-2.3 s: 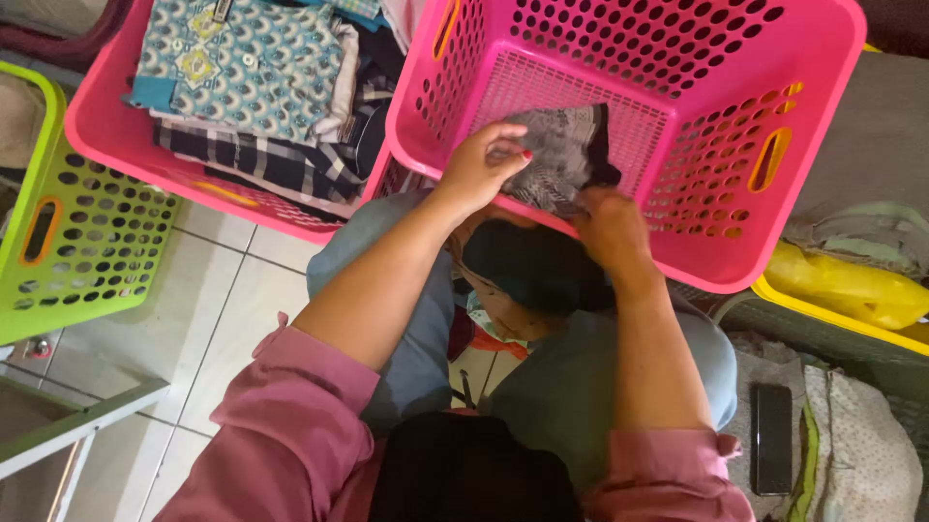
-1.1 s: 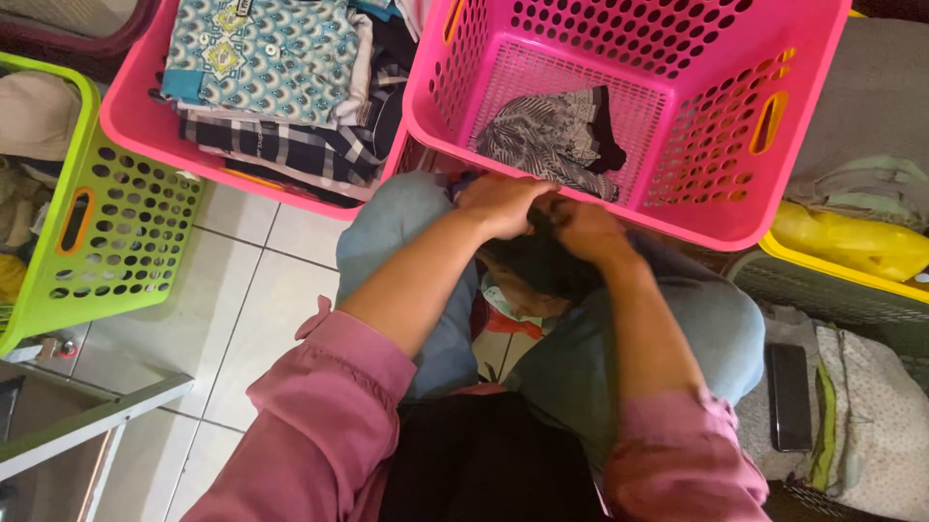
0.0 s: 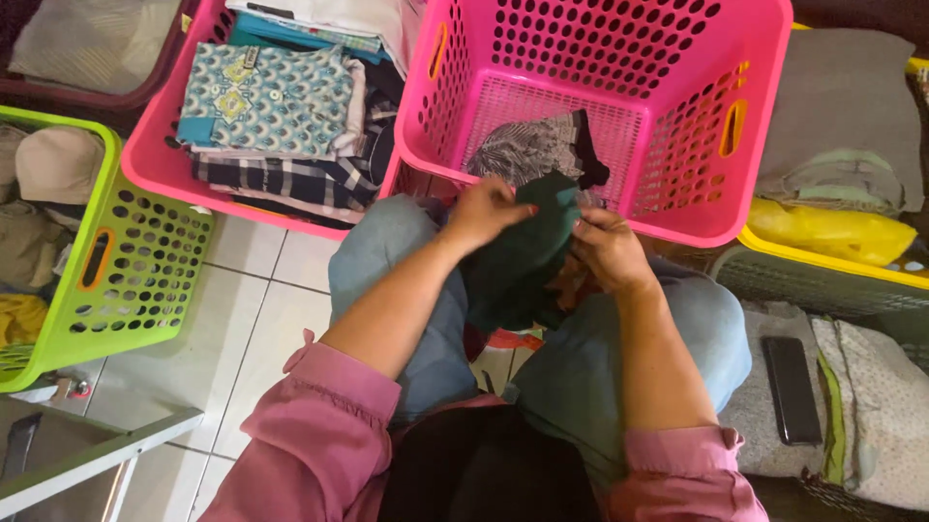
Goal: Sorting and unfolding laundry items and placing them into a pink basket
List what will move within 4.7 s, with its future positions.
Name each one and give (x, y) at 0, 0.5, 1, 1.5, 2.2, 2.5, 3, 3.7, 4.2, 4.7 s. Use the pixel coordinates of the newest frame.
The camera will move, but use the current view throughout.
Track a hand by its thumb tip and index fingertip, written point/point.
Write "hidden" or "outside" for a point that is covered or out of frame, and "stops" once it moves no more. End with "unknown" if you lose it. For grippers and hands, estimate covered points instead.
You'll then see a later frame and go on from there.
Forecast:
dark green garment: (523, 249) (539, 256) (540, 249) (576, 227) (530, 245) (542, 266) (632, 269) (584, 201) (562, 204) (548, 262)
left hand: (531, 215)/(513, 207) (537, 238)/(529, 227) (521, 208)/(513, 183) (485, 166)/(484, 159) (528, 188)/(539, 172) (514, 256)/(546, 237) (543, 280)/(569, 242) (485, 157)/(478, 153) (505, 169)/(499, 141) (528, 254)/(532, 227)
right hand: (568, 229)/(565, 217) (605, 208)/(603, 215) (603, 231)/(610, 221) (726, 191)/(730, 193) (543, 210)/(548, 195) (569, 226)/(561, 215) (762, 234)/(764, 238) (742, 187)/(740, 169) (710, 183)/(671, 150) (586, 239)/(592, 219)

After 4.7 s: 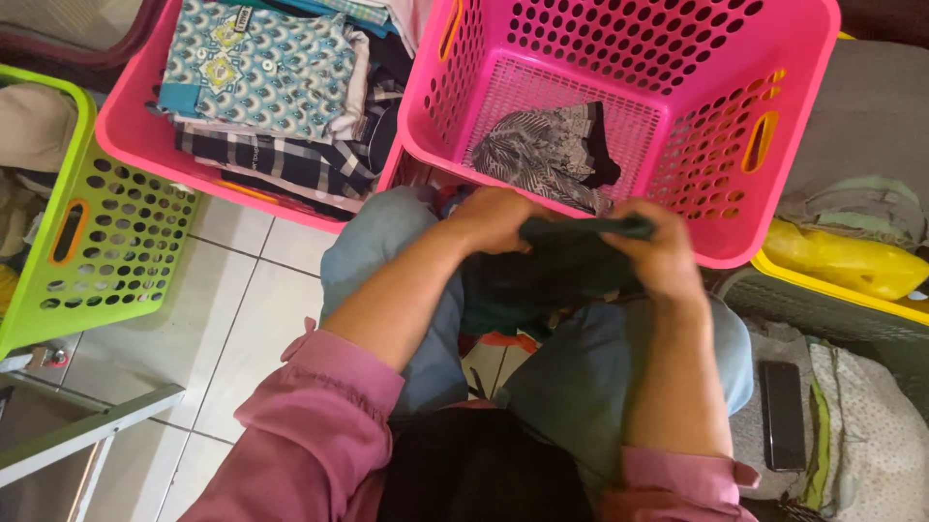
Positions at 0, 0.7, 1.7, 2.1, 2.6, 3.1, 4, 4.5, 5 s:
dark green garment: (559, 264) (594, 240) (654, 252) (611, 229) (578, 255) (616, 237) (597, 243) (561, 248) (622, 258)
left hand: (538, 253)/(544, 225) (553, 210)/(567, 201) (544, 205)/(559, 191) (507, 173)/(519, 165) (529, 250)/(547, 215) (510, 157)/(510, 152) (527, 201)/(525, 186) (523, 169)/(525, 158) (568, 301)/(589, 219)
right hand: (600, 243)/(608, 223) (707, 227)/(710, 204) (818, 239)/(840, 233) (744, 221)/(766, 200) (598, 236)/(626, 216) (770, 219)/(776, 218) (662, 219)/(692, 201) (602, 246)/(617, 194) (707, 230)/(706, 205)

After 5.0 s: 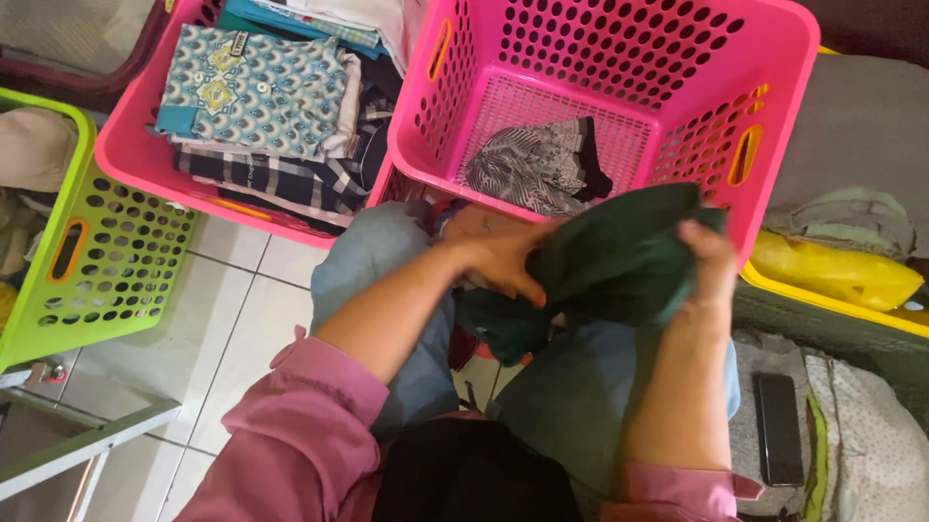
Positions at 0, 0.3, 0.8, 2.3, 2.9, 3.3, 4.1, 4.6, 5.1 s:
dark green garment: (610, 264) (636, 257) (630, 246) (539, 222) (582, 215) (595, 241) (574, 205) (537, 228) (584, 213)
left hand: (556, 308)/(576, 226) (552, 265)/(564, 241) (584, 341)/(562, 308) (526, 213)/(532, 204) (470, 169)/(483, 144) (569, 294)/(584, 254) (506, 171)/(502, 159) (537, 196)/(529, 197) (517, 184)/(508, 170)
right hand: (692, 234)/(691, 209) (749, 218)/(726, 206) (738, 204)/(713, 184) (541, 281)/(575, 205) (705, 205)/(712, 200) (639, 223)/(640, 189) (735, 207)/(734, 208) (531, 255)/(583, 181) (681, 189)/(666, 183)

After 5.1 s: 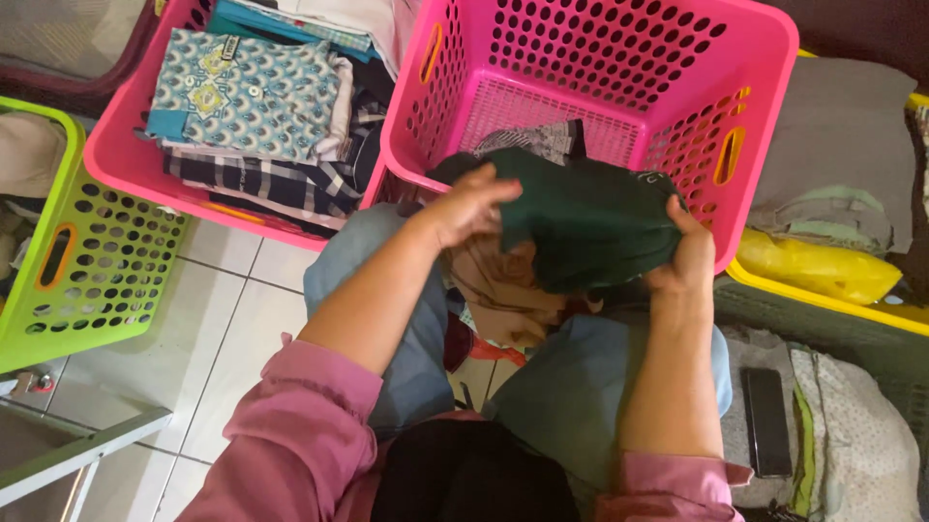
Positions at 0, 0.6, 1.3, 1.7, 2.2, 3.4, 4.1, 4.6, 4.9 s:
dark green garment: (581, 218) (545, 229) (526, 226) (528, 236) (565, 228) (660, 246) (516, 173) (492, 163) (598, 173)
left hand: (515, 187)/(507, 174) (567, 254)/(543, 221) (540, 227)/(539, 212) (529, 210)/(529, 195) (516, 166)/(527, 177) (562, 271)/(559, 198) (558, 219)/(559, 197) (554, 189)/(545, 168) (497, 151)/(507, 141)
right hand: (674, 196)/(661, 190) (555, 260)/(584, 196) (563, 241)/(598, 178) (558, 236)/(595, 182) (657, 207)/(665, 190) (673, 252)/(664, 221) (551, 226)/(580, 179) (592, 206)/(605, 179) (700, 201)/(719, 177)

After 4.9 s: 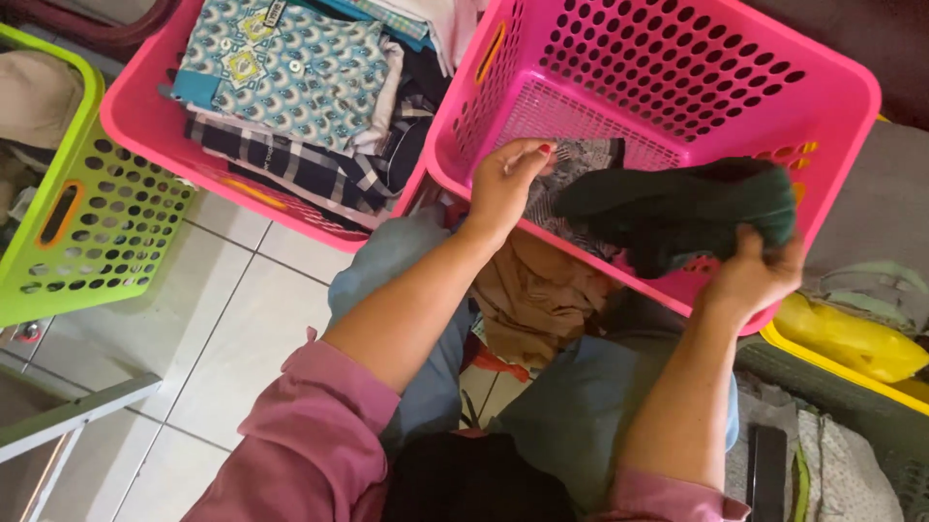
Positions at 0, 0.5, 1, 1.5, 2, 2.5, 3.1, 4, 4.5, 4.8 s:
dark green garment: (675, 210) (600, 193) stops
mustard brown garment: (537, 294) (537, 294) (543, 292) (604, 296) (603, 270) (607, 300) (602, 274) (570, 319) (613, 296) (668, 306)
left hand: (542, 157)/(552, 147) (545, 163)/(553, 155) (572, 218)/(577, 202) (580, 305)/(613, 248) (582, 241)/(588, 194) (591, 249)/(615, 194) (542, 174)/(547, 166) (584, 233)/(591, 224) (532, 217)/(550, 205) (540, 248)/(552, 232)
right hand: (744, 234)/(770, 212) (593, 221)/(595, 197) (521, 345)/(512, 322) (702, 253)/(684, 224) (613, 235)/(623, 233) (628, 252)/(626, 239) (661, 271)/(671, 261) (527, 248)/(575, 181) (653, 263)/(670, 241) (771, 264)/(791, 256)

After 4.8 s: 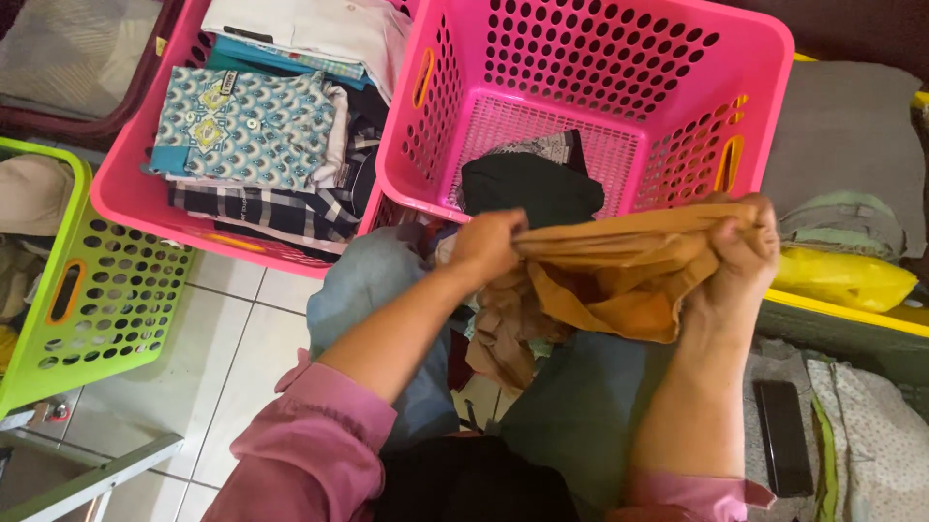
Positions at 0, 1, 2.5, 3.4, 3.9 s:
mustard brown garment: (602, 273) (530, 292) (593, 270) (580, 249) (520, 292)
left hand: (510, 248)/(518, 231) (527, 225)/(545, 219) (488, 242)/(500, 237) (448, 144)/(456, 146) (530, 199)/(540, 199)
right hand: (718, 223)/(732, 212) (562, 240)/(596, 175) (773, 218)/(796, 212) (758, 209)/(768, 213) (509, 256)/(546, 177)

